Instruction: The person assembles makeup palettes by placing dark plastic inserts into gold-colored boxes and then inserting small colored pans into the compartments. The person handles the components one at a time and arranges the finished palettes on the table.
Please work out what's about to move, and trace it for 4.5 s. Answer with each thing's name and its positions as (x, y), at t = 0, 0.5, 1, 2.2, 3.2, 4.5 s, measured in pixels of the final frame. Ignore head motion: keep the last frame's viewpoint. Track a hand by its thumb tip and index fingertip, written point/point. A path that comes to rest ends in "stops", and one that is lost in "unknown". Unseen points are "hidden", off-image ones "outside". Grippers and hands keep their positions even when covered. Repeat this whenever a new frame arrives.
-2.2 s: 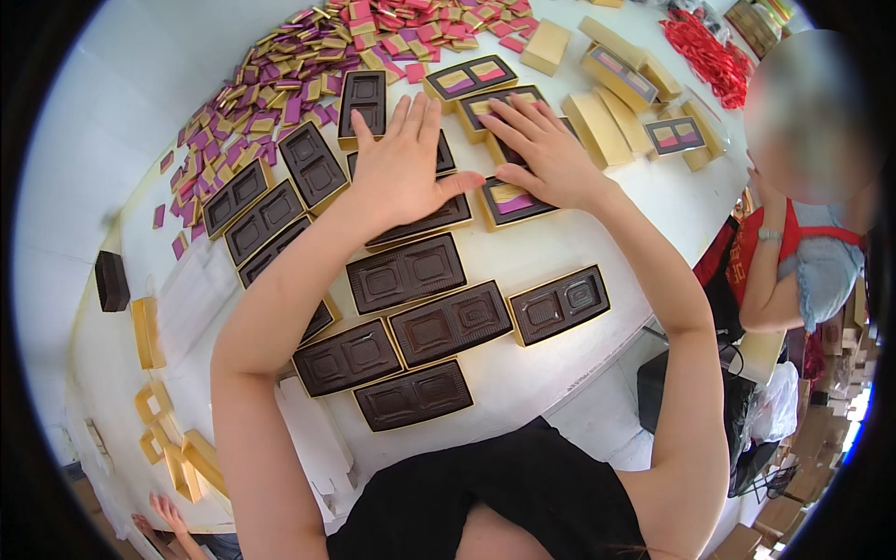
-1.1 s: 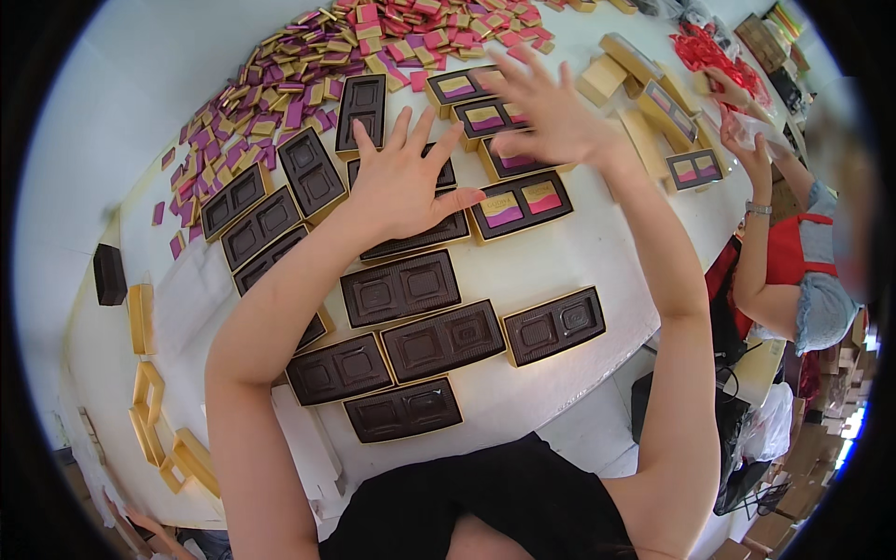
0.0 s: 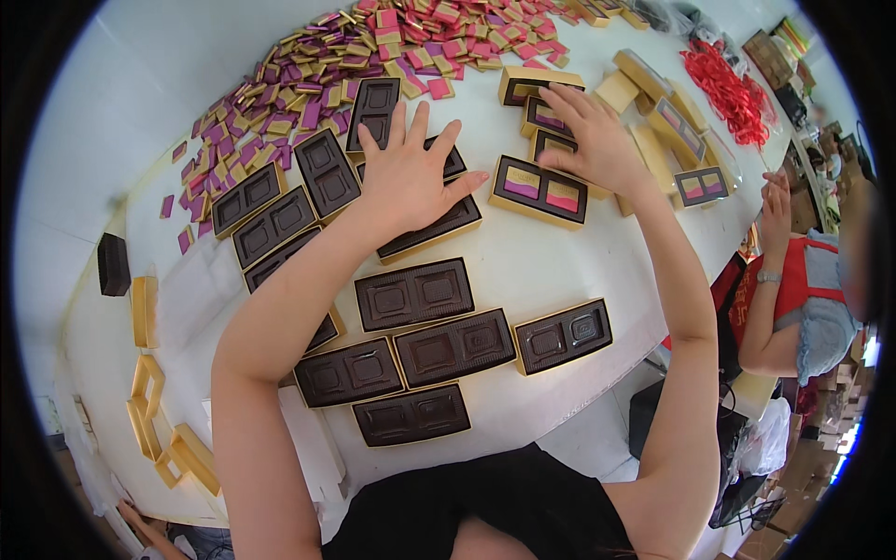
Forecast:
filled gold palette box: (568, 157) (585, 164) stops
pink and gold pan: hidden hidden (554, 26) (464, 143) (468, 123) (474, 131)
right hand: (538, 161)/(548, 91) (529, 58)/(537, 70) (559, 38)/(541, 22) (484, 141)/(472, 132) (504, 105)/(473, 104) (511, 114)/(484, 117)

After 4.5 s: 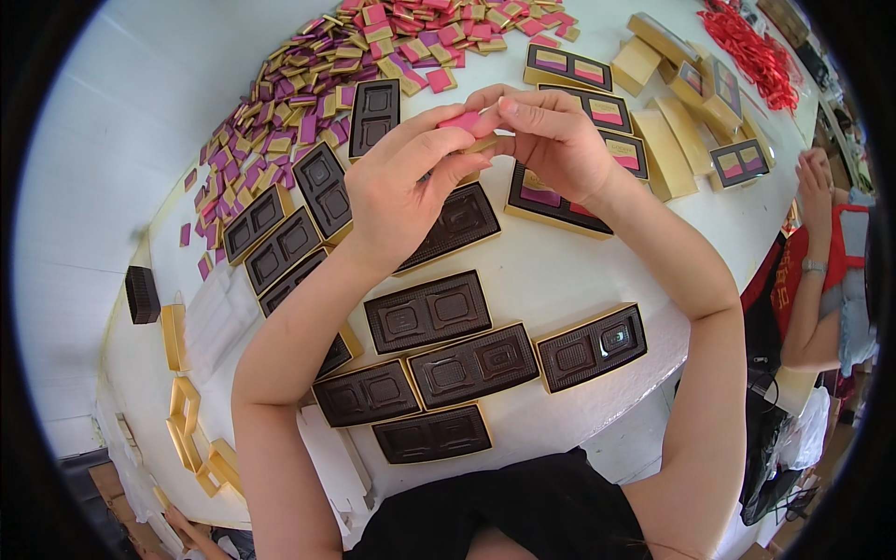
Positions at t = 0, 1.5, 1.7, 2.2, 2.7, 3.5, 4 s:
gold box with dark insert: (448, 227) (437, 230) (436, 231) (447, 223) (447, 220) (452, 220) (470, 230)
pink and gold pan: (469, 129) (459, 214) (454, 221) (455, 240) stops
purple and gold pan: hidden hidden hidden hidden (399, 48) (424, 230) (446, 236)
left hand: (480, 160)/(468, 130) (429, 262)/(423, 223) (434, 263)/(436, 218) (450, 267)/(447, 231) (442, 260)/(429, 238) (434, 253)/(415, 214) (426, 235)/(420, 204)
right hand: (507, 103)/(477, 111) (507, 214)/(459, 205) (514, 250)/(470, 226) (417, 77)/(408, 61) (404, 52)/(390, 31) (487, 261)/(449, 226) (449, 78)/(471, 61)

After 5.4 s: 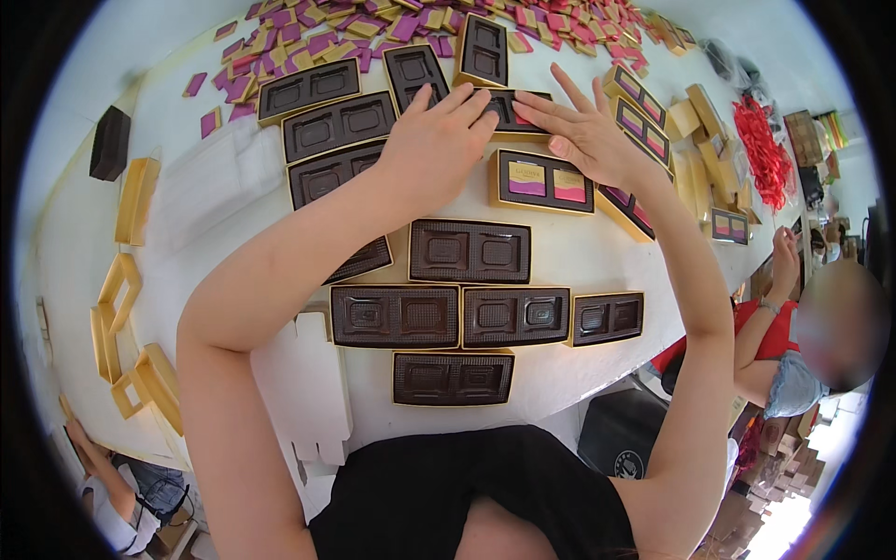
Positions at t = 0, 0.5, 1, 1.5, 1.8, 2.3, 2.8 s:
gold box with dark insert: (507, 112) (512, 118) (519, 117) (518, 117) (520, 117) (541, 124) (541, 124)
gold box with dark insert: (483, 52) (483, 52) (483, 52) (483, 52) (483, 52) (516, 52) (507, 84)
purple and gold pan: hidden hidden (475, 41) (500, 116) (508, 115) (530, 122) (530, 122)
purple and gold pan: hidden hidden (527, 47) (534, 64) (537, 74) (543, 92) (569, 114)
left hand: (469, 149)/(488, 110) (479, 151)/(500, 121) (476, 146)/(482, 125) (466, 138)/(473, 133) (480, 139)/(485, 121) (510, 80)/(500, 33) (502, 107)/(500, 75)
right hand: (543, 147)/(519, 107) (402, 2)/outside (487, 35)/(479, 34) (558, 114)/(513, 99) (555, 128)/(516, 106) (585, 78)/(567, 62) (565, 106)/(558, 93)

